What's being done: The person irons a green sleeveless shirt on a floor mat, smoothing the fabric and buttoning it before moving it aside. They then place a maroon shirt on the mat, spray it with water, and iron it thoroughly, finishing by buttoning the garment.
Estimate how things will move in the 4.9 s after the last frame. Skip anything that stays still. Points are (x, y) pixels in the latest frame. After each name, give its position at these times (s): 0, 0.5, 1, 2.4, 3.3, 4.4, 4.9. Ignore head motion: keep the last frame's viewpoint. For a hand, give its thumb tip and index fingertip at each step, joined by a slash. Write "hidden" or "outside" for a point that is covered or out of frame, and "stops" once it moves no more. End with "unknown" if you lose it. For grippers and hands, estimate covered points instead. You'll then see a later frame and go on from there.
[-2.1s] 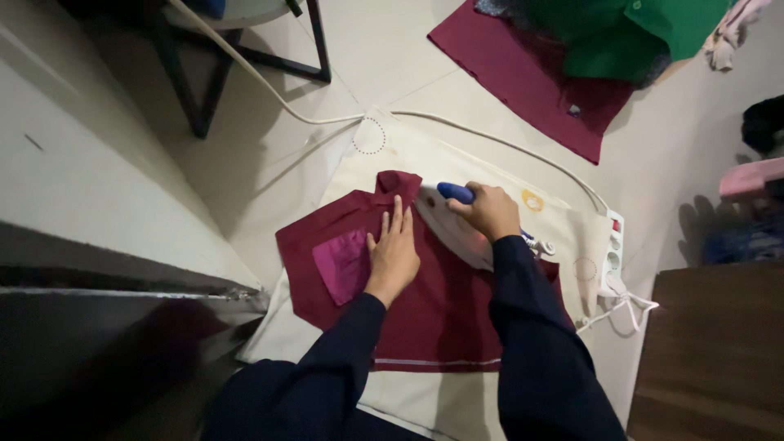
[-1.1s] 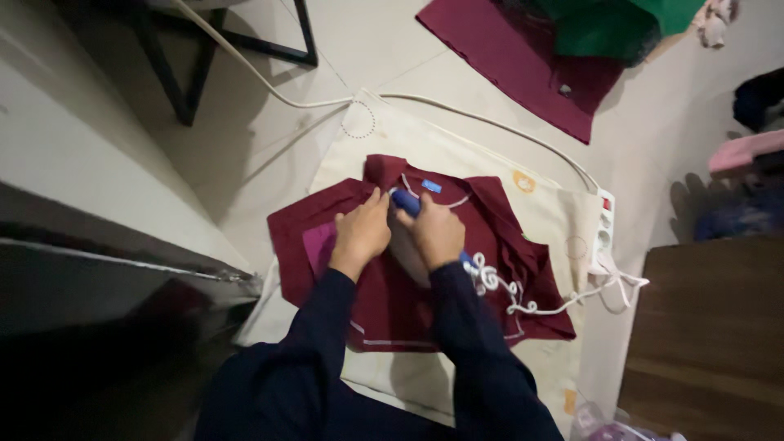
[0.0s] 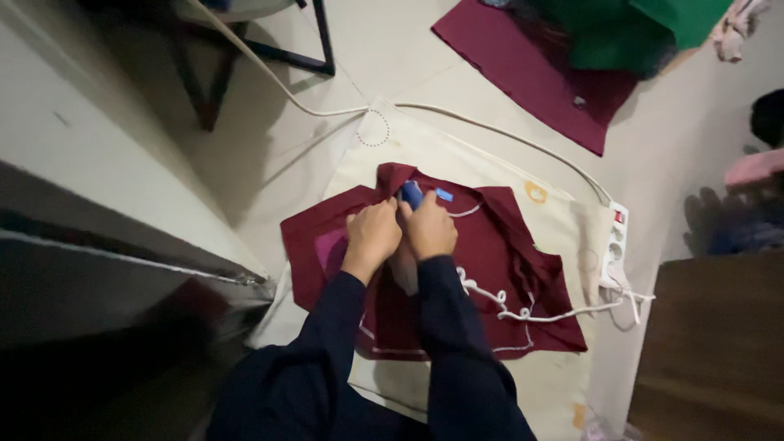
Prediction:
white and blue clothes iron: (413, 233) (486, 269) (491, 296) (499, 371) (499, 381) (498, 375) (502, 374)
maroon sleeveless buttoned vest: (429, 267) (432, 265) (432, 265) (434, 269) (456, 293) (439, 277) (439, 274)
left hand: (393, 218)/(394, 203) (440, 261)/(434, 225) (446, 272)/(440, 236) (315, 252)/(270, 251) (430, 361)/(432, 360) (365, 257)/(353, 253) (344, 251)/(333, 251)
right hand: (401, 205)/(428, 207) (497, 239)/(524, 243) (509, 268)/(532, 274) (517, 348)/(540, 356) (518, 357)/(540, 365) (514, 351)/(538, 359) (519, 350)/(543, 359)

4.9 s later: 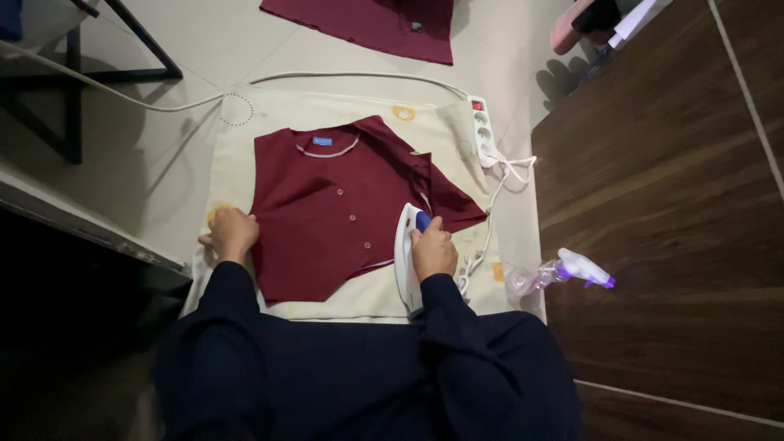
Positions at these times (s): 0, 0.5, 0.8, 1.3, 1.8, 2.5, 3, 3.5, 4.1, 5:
white and blue clothes iron: (416, 257) (420, 257) (420, 263) (420, 263) (415, 260) (293, 258) (285, 263) (275, 203) (267, 179) (292, 188)
left hand: (254, 216)/(247, 220) (259, 203)/(254, 205) (258, 200)/(255, 195) (264, 201)/(249, 190) (261, 213)/(251, 198) (228, 234)/(220, 222) (232, 221)/(231, 215) (235, 228)/(235, 223) (249, 238)/(241, 235) (253, 238)/(253, 238)
right hand: (414, 229)/(436, 229) (399, 235)/(419, 222) (368, 257)/(368, 242) (365, 261)/(368, 253) (414, 246)/(433, 220) (284, 243)/(270, 214) (271, 247)/(264, 214) (256, 178)/(255, 153) (250, 153)/(245, 128) (270, 158)/(276, 132)

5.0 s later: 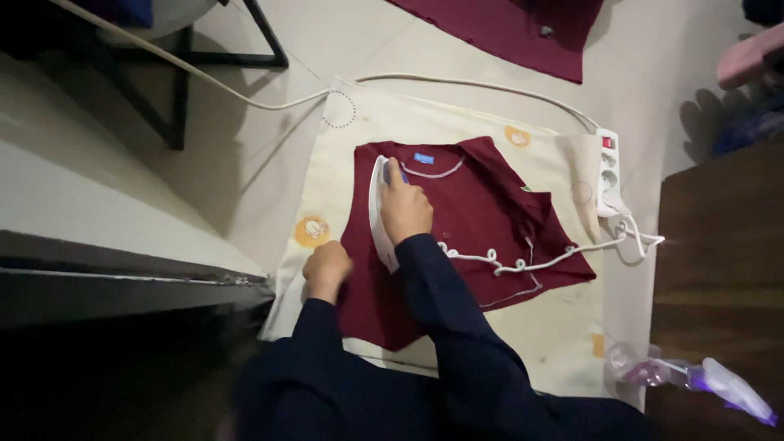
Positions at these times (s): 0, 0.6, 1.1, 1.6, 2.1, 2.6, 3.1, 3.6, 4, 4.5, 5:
white and blue clothes iron: (392, 214) (390, 280) (372, 284) (379, 292) (416, 270) (421, 283) (432, 309) (451, 318) (448, 306) (462, 298) (515, 309)
left hand: (340, 260)/(339, 257) (344, 258)/(342, 254) (324, 232)/(318, 232) (337, 242)/(332, 238) (345, 257)/(341, 250) (346, 256)/(345, 250) stops
right hand: (381, 185)/(392, 156) (382, 257)/(388, 224) (361, 274)/(362, 239) (379, 281)/(375, 243) (418, 242)/(437, 216) (421, 258)/(441, 231) (429, 290)/(443, 258) (451, 296)/(467, 265) (451, 282)/(468, 255) (466, 272)/(488, 242) (496, 316)/(513, 283)

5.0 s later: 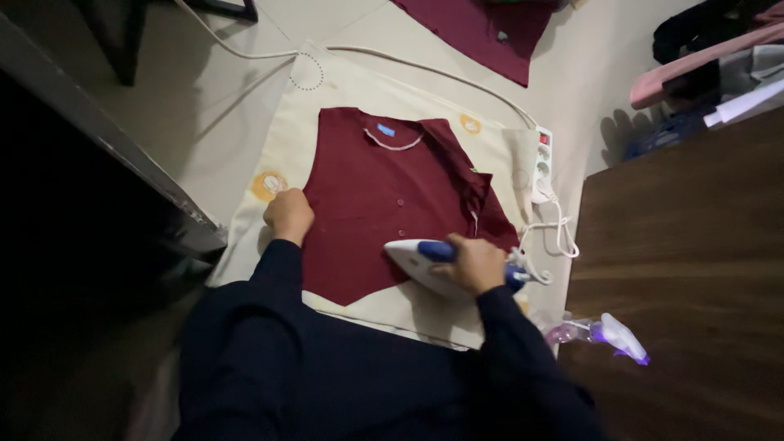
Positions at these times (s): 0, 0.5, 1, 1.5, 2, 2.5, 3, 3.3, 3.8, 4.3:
white and blue clothes iron: (451, 267) (462, 266) (461, 263) (450, 244) (453, 246) (442, 175) (412, 124) (412, 127) (411, 124) (415, 148)
right hand: (435, 269)/(451, 241) (442, 267)/(463, 240) (446, 263)/(469, 246) (433, 236)/(460, 225) (435, 235)/(463, 228) (429, 164)/(458, 156) (390, 124)/(410, 106) (389, 130)/(407, 111) (386, 126)/(408, 109) (399, 139)/(423, 128)

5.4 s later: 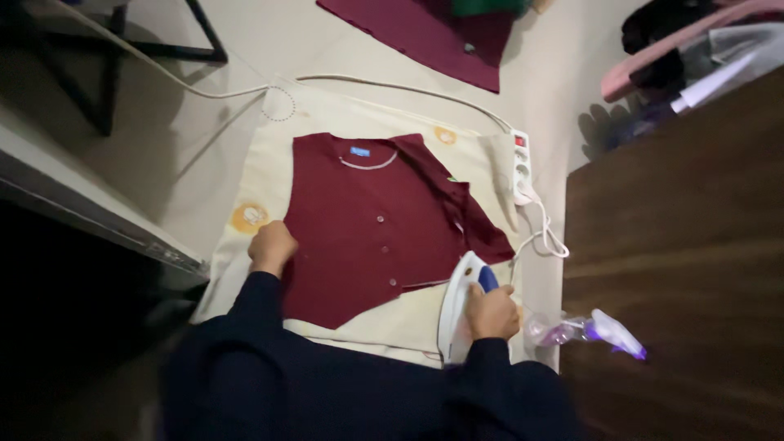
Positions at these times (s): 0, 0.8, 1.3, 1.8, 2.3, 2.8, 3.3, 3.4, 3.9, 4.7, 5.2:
white and blue clothes iron: (469, 309) (489, 302) (500, 298) (509, 292) stops
maroon sleeveless buttoned vest: (377, 223) (372, 226) (354, 223) (375, 227) (369, 231) (353, 233) (347, 245) (340, 244) (345, 244) (351, 244) (351, 244)
left hand: (287, 241)/(283, 235) (464, 208)/(451, 202) (383, 189)/(381, 196) (398, 249)/(391, 209) (308, 268)/(287, 247) (262, 260)/(243, 244) (422, 229)/(423, 227) (427, 224)/(424, 223) (423, 182)/(418, 178) (452, 178)/(459, 171) (420, 190)/(422, 162)
right hand: (470, 283)/(505, 292) (509, 268)/(531, 278) (521, 264)/(537, 274) (530, 260)/(551, 269) (462, 286)/(469, 262) (445, 279)/(447, 270) (430, 263)/(441, 246) (434, 257)/(442, 247) (457, 245)/(456, 250) (447, 253)/(457, 236) (405, 296)/(438, 258)

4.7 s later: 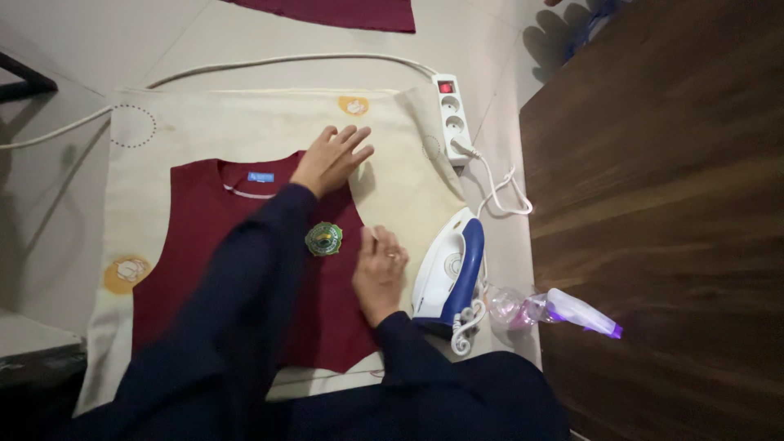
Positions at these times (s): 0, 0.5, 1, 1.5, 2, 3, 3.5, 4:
white and blue clothes iron: (450, 273) (450, 273) (444, 271) (381, 288) (291, 288) (288, 329) (299, 281) (303, 320)
left hand: (351, 161)/(359, 151) (325, 182)/(318, 148) (352, 242)/(334, 208) (261, 331)/(248, 326) (258, 328)/(260, 319) (213, 307)/(216, 303) (266, 315)/(269, 312) (273, 316)/(274, 310)
right hand: (362, 252)/(368, 230) (319, 314)/(350, 262) (455, 245)/(480, 218) (369, 288)/(370, 242) (265, 291)/(282, 265) (268, 334)/(278, 308) (276, 279)/(294, 255) (288, 319)/(302, 291)

